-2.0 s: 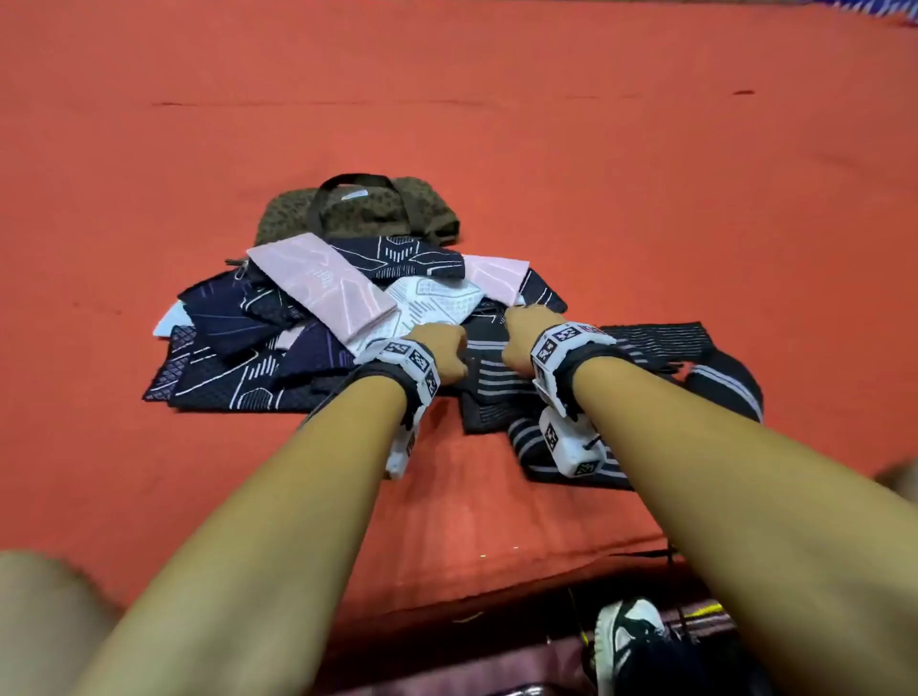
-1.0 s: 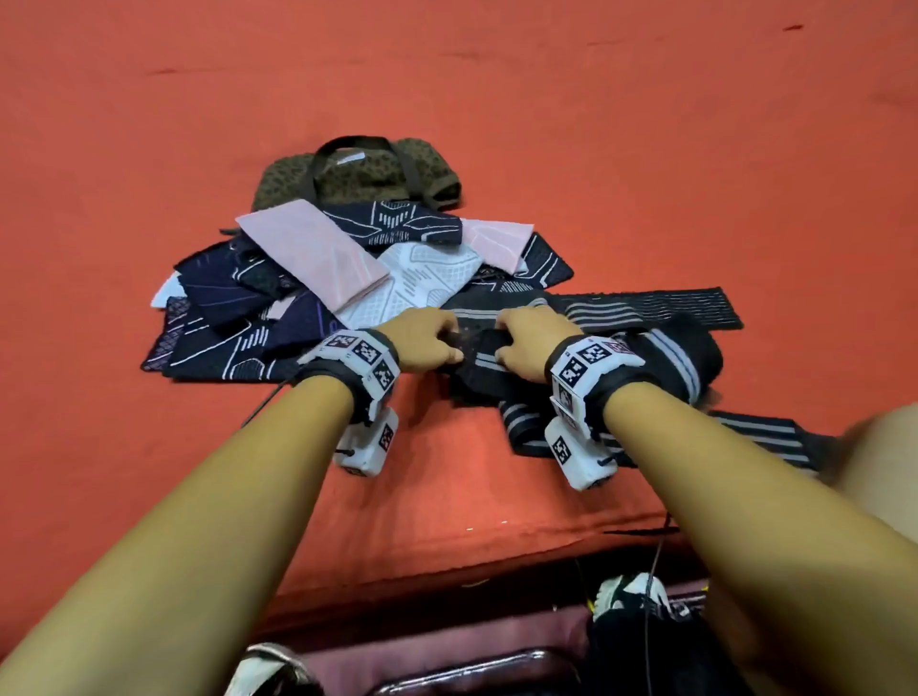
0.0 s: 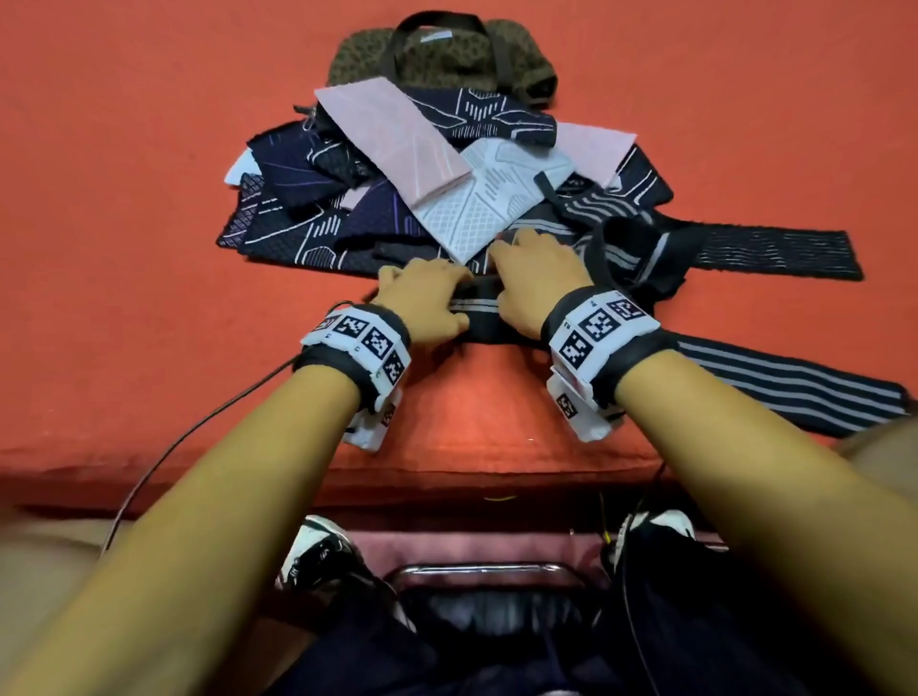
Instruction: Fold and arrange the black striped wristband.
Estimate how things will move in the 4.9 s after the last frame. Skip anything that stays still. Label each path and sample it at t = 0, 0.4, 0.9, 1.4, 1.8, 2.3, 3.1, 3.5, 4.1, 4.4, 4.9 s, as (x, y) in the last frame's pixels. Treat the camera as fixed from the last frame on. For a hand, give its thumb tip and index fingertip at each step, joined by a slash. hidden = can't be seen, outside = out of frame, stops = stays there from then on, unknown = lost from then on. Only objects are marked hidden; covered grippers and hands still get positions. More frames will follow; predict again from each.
black wrist wrap with a double grey center stripe: (480, 309) (517, 310) (477, 291) (508, 312) (524, 339) (519, 352) (501, 352) (503, 357) (507, 358) (486, 344) (456, 329)
tangled bunch of black striped wraps: (617, 244) (613, 239) (597, 232) (602, 220) (602, 228) (602, 228) (606, 239) (602, 225) (701, 239) (712, 260) (712, 260)
left hand: (466, 319)/(470, 283) (481, 334)/(484, 285) (389, 289)/(395, 271) (496, 320)/(507, 256) (527, 323)/(526, 304) (516, 316)/(525, 311) (456, 315)/(457, 323) (449, 317)/(451, 321) (446, 317)/(446, 319) (462, 313)/(457, 316) (406, 270)/(415, 253)
right hand: (504, 288)/(500, 260) (575, 299)/(589, 259) (580, 258)/(597, 232) (567, 241)/(548, 236) (556, 267)/(573, 278) (538, 318)/(532, 280) (630, 256)/(623, 230) (541, 298)/(506, 291) (639, 299)/(623, 286) (506, 369)/(509, 324) (523, 340)/(504, 302)

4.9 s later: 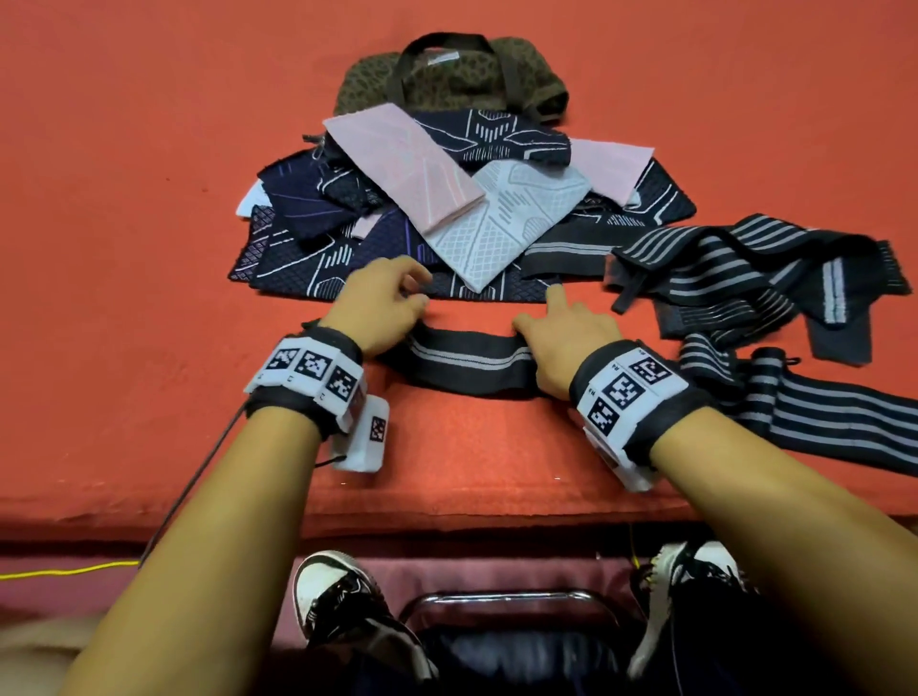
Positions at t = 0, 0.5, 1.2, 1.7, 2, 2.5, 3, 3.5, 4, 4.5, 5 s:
black wrist wrap with a double grey center stripe: (473, 360) (479, 363) (497, 360) (477, 347) (473, 359) (509, 351) (544, 370) (529, 361) (504, 359) (498, 355) (497, 348)
left hand: (421, 301)/(429, 282) (357, 341)/(344, 321) (348, 315)/(342, 307) (437, 295)/(426, 291) (364, 293)/(365, 287) (523, 391)/(518, 315) (534, 387)/(552, 343) (589, 396)/(562, 354) (490, 336)/(512, 319) (489, 361)/(491, 312) (455, 337)/(441, 297)
right hand: (545, 370)/(524, 330) (490, 375)/(469, 348) (465, 411)/(428, 351) (462, 363)/(472, 327) (495, 362)/(486, 344) (550, 322)/(542, 302) (578, 352)/(591, 342) (559, 317)/(554, 297) (547, 318)/(530, 298) (509, 383)/(534, 316) (580, 339)/(569, 290)

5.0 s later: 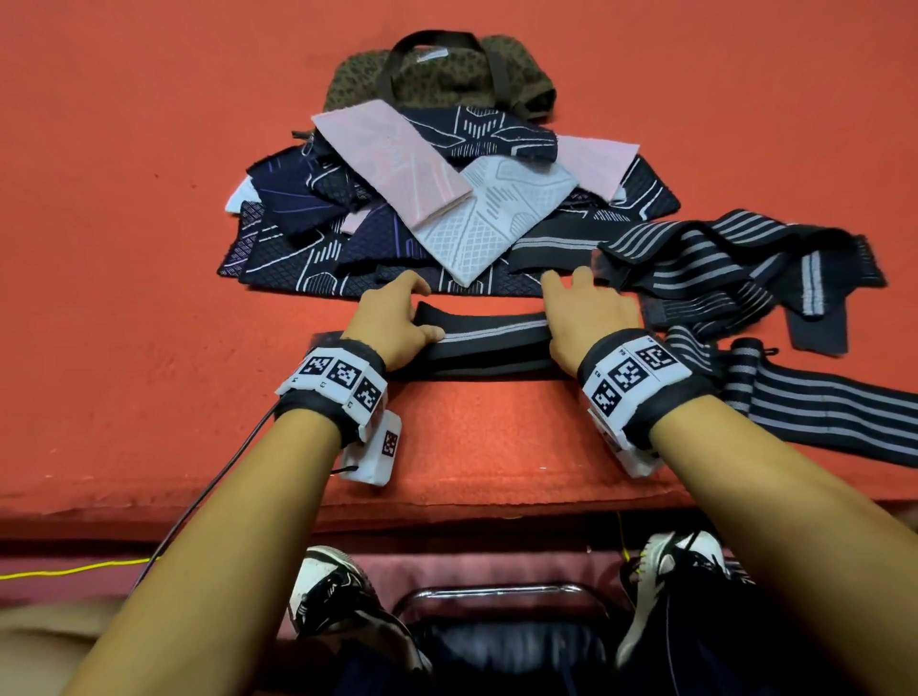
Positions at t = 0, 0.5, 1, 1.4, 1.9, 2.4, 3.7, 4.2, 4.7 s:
black wrist wrap with a double grey center stripe: (485, 342) (480, 346) (473, 349) (476, 350) (475, 349) (491, 348) (505, 348) (468, 352) (506, 358)
left hand: (443, 331)/(430, 292) (428, 341)/(420, 316) (409, 337)/(410, 316) (412, 343)/(414, 322) (395, 352)/(367, 350) (408, 327)/(393, 326) (461, 344)/(435, 306) (426, 332)/(400, 303) (510, 299)/(494, 333)
right hand: (565, 332)/(555, 285) (565, 350)/(552, 300) (566, 364)/(548, 308) (486, 399)/(452, 331) (449, 399)/(399, 358) (458, 398)/(414, 360) (480, 358)/(472, 342) (463, 389)/(452, 349) (511, 301)/(520, 332)

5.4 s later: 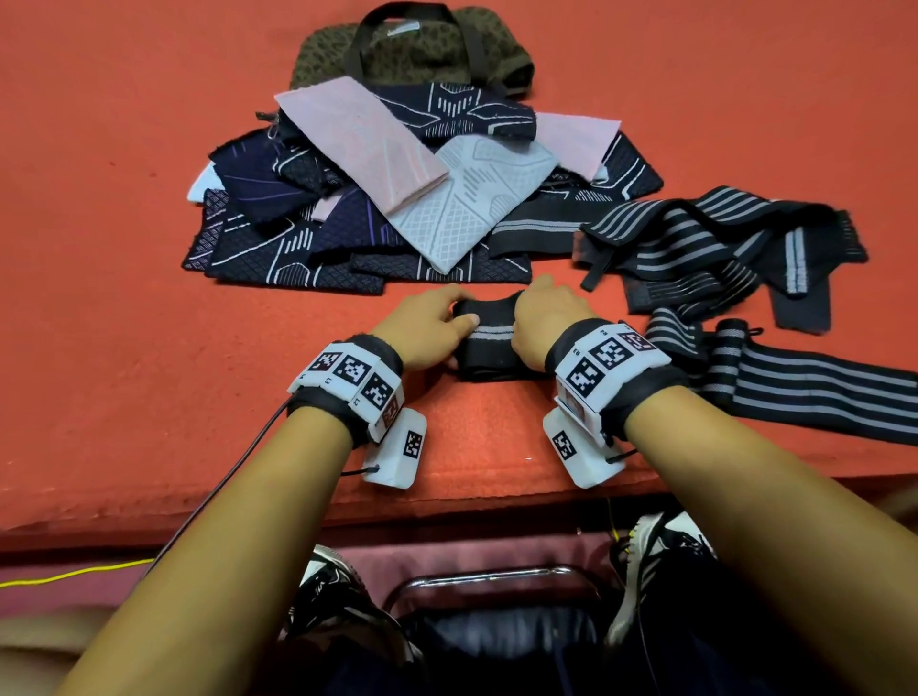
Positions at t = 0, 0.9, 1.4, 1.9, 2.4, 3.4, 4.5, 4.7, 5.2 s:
black wrist wrap with a double grey center stripe: (491, 337) (416, 326) (427, 324) (422, 322) (413, 323) (308, 316) (284, 313) stops
black wrist wrap with four grey stripes: (786, 383) (786, 383) (786, 383) (786, 383) (786, 383) (786, 383) (815, 385) (803, 384) (564, 355)
left hand: (475, 315)/(478, 306) (397, 326)/(425, 288) (415, 308)/(438, 280) (409, 310)/(402, 257) (402, 319)/(388, 276) (343, 315)/(312, 294) (613, 348)/(602, 354) (595, 332)/(593, 336) (391, 309)/(403, 287)
right hand: (523, 330)/(540, 301) (444, 358)/(426, 317) (436, 345)/(441, 311) (449, 339)/(442, 318) (443, 350)/(434, 328) (447, 358)/(448, 332) (638, 276)/(643, 284) (621, 294)/(630, 290) (511, 365)/(521, 312)

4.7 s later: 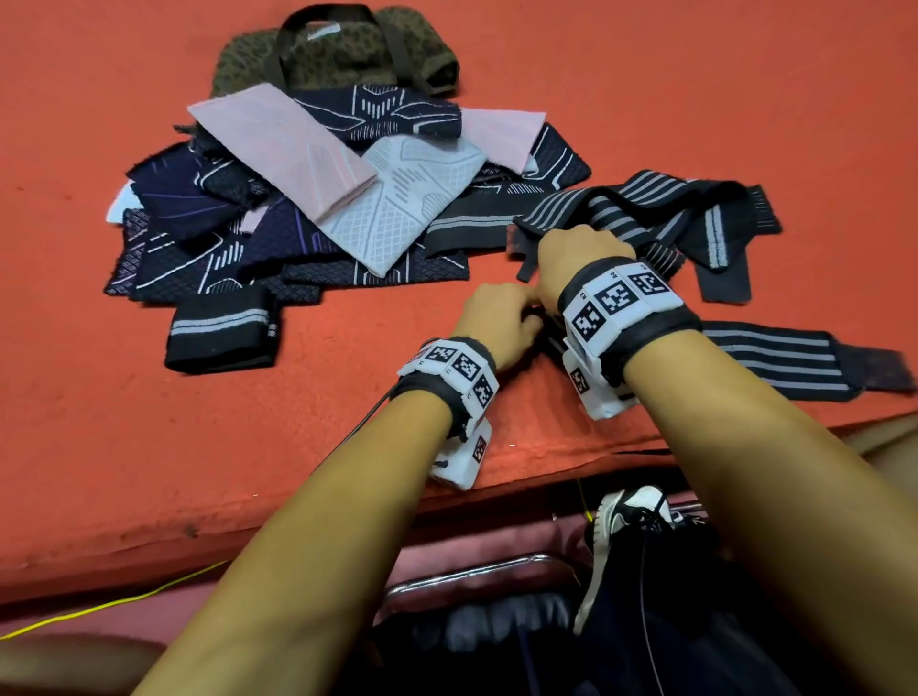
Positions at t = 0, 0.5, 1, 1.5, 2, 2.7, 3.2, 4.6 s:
black wrist wrap with four grey stripes: (710, 352) (493, 345) (441, 316) (428, 330) (424, 331) (433, 329) (430, 327) (436, 316)
left hand: (530, 320)/(530, 324) (327, 315)/(340, 292) (310, 331)/(313, 293) (270, 304)/(271, 279) (296, 299)/(281, 249) (513, 390)/(509, 307) (508, 325)/(503, 312) (389, 292)/(365, 322)
right hand: (550, 281)/(557, 276) (452, 360)/(460, 307) (527, 272)/(521, 228) (519, 347)/(519, 291) (501, 308)/(525, 289) (527, 293)/(530, 265) (533, 294)/(529, 263) (460, 333)/(503, 293)

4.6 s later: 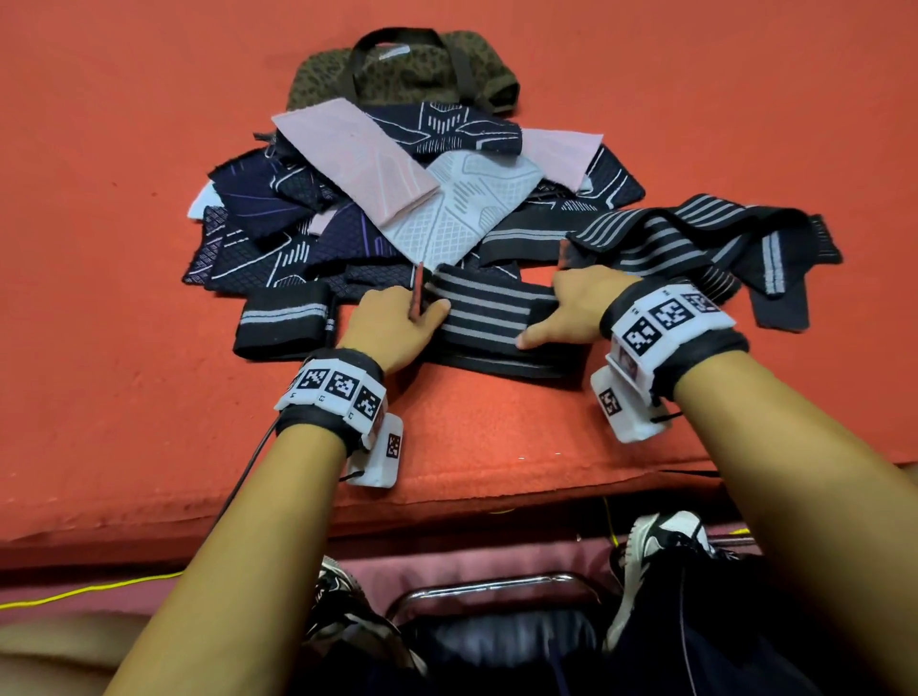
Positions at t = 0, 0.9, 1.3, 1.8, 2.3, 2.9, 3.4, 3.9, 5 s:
black wrist wrap with four grey stripes: (495, 323) (481, 324) (473, 328) (484, 326) (410, 298) (460, 317) (458, 302) (474, 284) (455, 332)
left hand: (448, 298)/(421, 325) (416, 314)/(405, 326) (407, 326)/(391, 329) (418, 332)/(404, 337) (365, 243)/(352, 268) (460, 316)/(455, 294) (410, 299)/(427, 262) (434, 286)/(422, 303) (478, 358)/(505, 312)
right hand: (514, 341)/(556, 306) (556, 311)/(556, 277) (551, 323)/(548, 286) (470, 371)/(441, 339) (428, 366)/(402, 315) (442, 285)/(461, 289) (472, 278)/(473, 275) (511, 243)/(538, 236) (527, 312)/(531, 294)

